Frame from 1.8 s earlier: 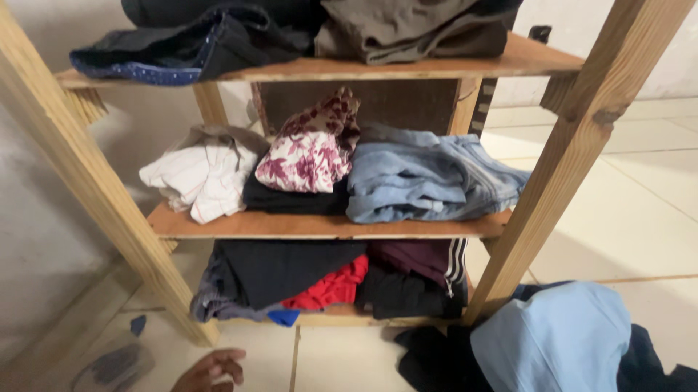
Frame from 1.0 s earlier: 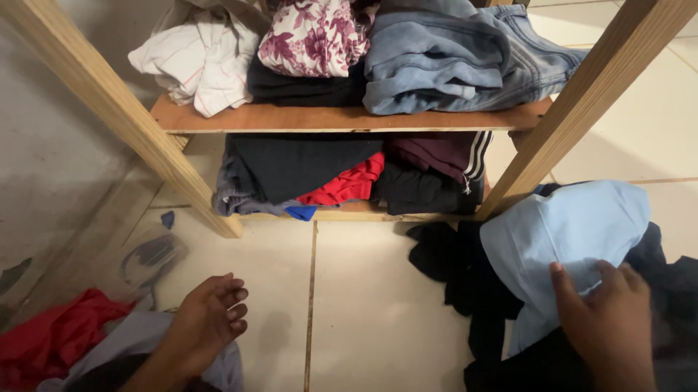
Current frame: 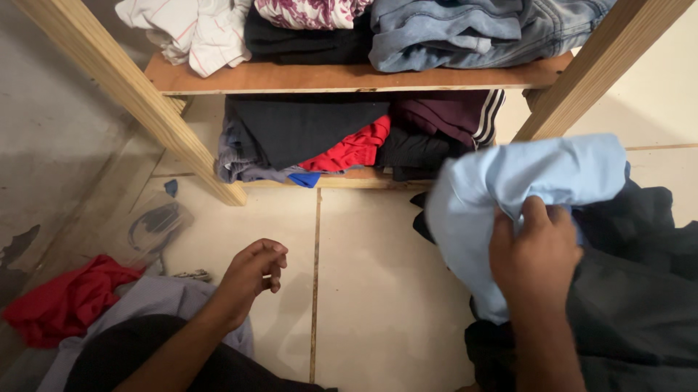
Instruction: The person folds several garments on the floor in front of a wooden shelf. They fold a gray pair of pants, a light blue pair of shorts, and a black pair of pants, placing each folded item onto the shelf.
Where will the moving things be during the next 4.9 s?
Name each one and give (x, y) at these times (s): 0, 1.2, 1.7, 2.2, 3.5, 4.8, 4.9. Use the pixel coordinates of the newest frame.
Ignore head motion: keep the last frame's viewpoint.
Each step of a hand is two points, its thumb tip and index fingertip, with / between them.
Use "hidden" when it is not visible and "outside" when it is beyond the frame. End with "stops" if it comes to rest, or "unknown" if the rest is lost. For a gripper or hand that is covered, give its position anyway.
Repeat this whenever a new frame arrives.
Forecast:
light blue pants: (513, 201) (260, 271) (305, 260) (348, 271) (296, 282) (339, 280) (340, 280)
left hand: (279, 251)/(283, 257) (254, 267)/(281, 260) (263, 258)/(282, 248) (281, 260)/(279, 234) (237, 309)/(276, 302) (299, 302)/(290, 268) (305, 307)/(300, 264)
right hand: (501, 217)/(525, 209) (344, 255)/(355, 262) (338, 254)/(356, 242) (365, 249)/(392, 229) (328, 298)/(345, 232) (375, 295)/(409, 279) (371, 294)/(399, 283)

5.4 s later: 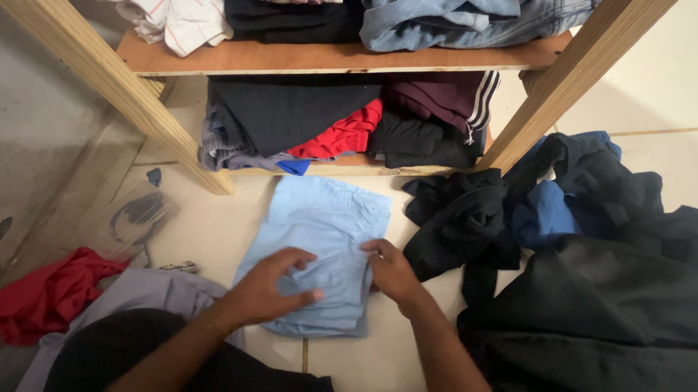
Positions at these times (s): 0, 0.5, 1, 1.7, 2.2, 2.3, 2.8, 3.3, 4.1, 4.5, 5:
light blue pants: (318, 250) (309, 257) (318, 259) (313, 255) (298, 249) (293, 249) (300, 253) (300, 252) (281, 252) (277, 253) (273, 254)
left hand: (316, 299)/(311, 258) (292, 266)/(297, 259) (282, 247)/(292, 238) (281, 255)/(283, 238) (229, 224)/(236, 217) (211, 223)/(216, 217) (179, 226)/(186, 205) (201, 223)/(193, 210) (168, 208)/(169, 196) (171, 209)/(171, 196) (175, 211)/(175, 198)
right hand: (367, 252)/(360, 247) (341, 264)/(359, 223) (353, 263)/(373, 247) (328, 256)/(339, 249) (342, 275)/(355, 264) (364, 266)/(377, 254) (410, 254)/(427, 242) (401, 253)/(420, 235) (379, 261)/(413, 231) (378, 253)/(387, 244) (365, 250)/(375, 242)

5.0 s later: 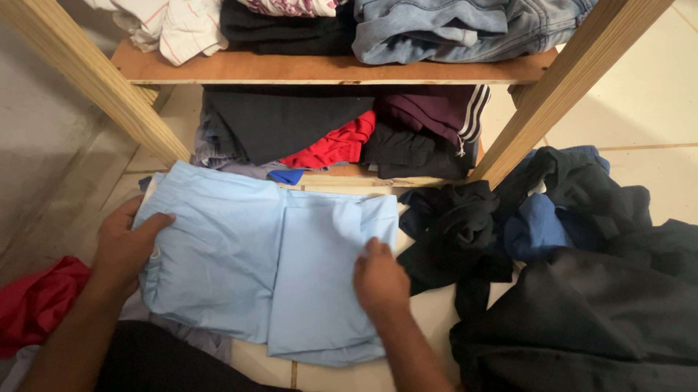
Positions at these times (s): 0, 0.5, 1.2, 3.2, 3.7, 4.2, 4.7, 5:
light blue pants: (267, 261) (275, 258) (278, 253) (333, 269) (262, 263) (253, 265) (256, 265) (250, 265)
left hand: (170, 217)/(171, 205) (159, 213)/(158, 203) (127, 212)/(133, 200) (80, 218)/(87, 212) (80, 213)/(88, 206) (86, 214)/(95, 207) (95, 216)/(105, 207) (104, 215)/(116, 205)
right hand: (360, 258)/(370, 250) (386, 241)/(401, 230) (437, 239)/(455, 230) unknown

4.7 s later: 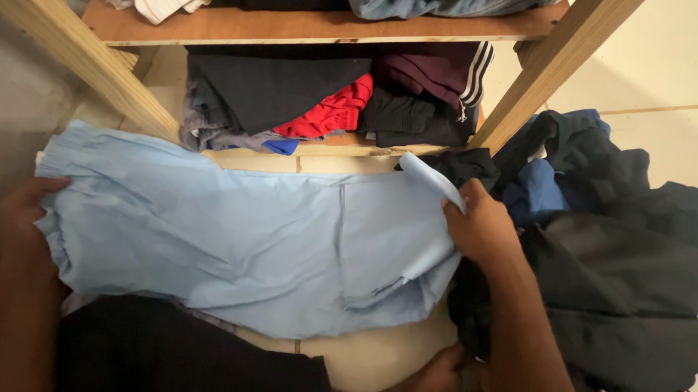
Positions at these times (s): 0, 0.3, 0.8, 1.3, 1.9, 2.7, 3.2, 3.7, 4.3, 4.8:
light blue pants: (253, 237) (246, 237) (244, 238) (246, 240) (283, 234) (274, 240) (273, 240) (304, 244) (310, 254) (310, 237)
left hand: (80, 188)/(90, 180) (90, 188)/(102, 178) (107, 185)/(116, 177) (112, 188)/(122, 176) (156, 196)/(162, 176) (203, 224)/(207, 199) (185, 207)/(187, 184) (302, 271)/(307, 249) (290, 239)/(261, 210) (277, 227)/(251, 183)
right hand: (445, 204)/(462, 202) (405, 210)/(416, 196) (346, 255)/(363, 237) (376, 235)/(387, 233) (388, 243)/(415, 237) (292, 289)/(297, 243) (316, 299)/(318, 240) (359, 219)/(352, 234) (337, 251)/(356, 239) (342, 225)/(381, 189)

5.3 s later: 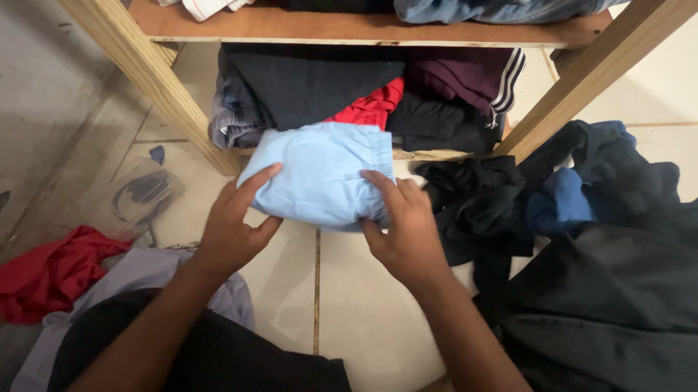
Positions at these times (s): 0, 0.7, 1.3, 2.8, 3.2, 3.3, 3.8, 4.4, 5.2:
light blue pants: (322, 176) (334, 226) (325, 231) hidden hidden hidden hidden hidden hidden
left hand: (282, 217)/(277, 168) (287, 277)/(307, 227) (285, 232)/(289, 191) (252, 196)/(267, 193) (271, 185)/(280, 186) unknown
right hand: (366, 224)/(368, 174) (377, 262)/(364, 228) (369, 217)/(372, 207) unknown

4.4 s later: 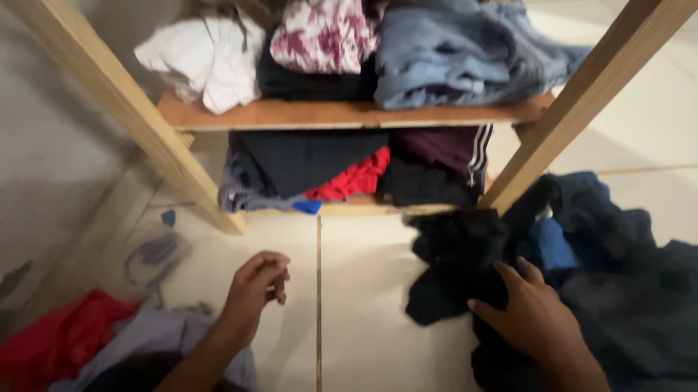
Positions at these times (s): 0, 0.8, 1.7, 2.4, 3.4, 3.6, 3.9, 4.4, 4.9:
black pants: (456, 261) (450, 263) (330, 302) (337, 313) (336, 302) (334, 301) (337, 298) (332, 297) (345, 276)
left hand: (280, 265)/(285, 266) (287, 271)/(292, 270) (312, 323)/(323, 286) (304, 302)/(320, 285) (270, 296)/(262, 289) (283, 296)/(273, 291) (291, 284)/(287, 280) (272, 297)/(271, 279) (214, 253)/(209, 242)
right hand: (470, 302)/(498, 258) (454, 293)/(470, 267) (341, 324)/(341, 290) (367, 270)/(375, 263) (438, 266)/(460, 247) (376, 318)/(387, 299) (340, 374)/(342, 336) (365, 304)/(378, 303) (481, 260)/(479, 243)

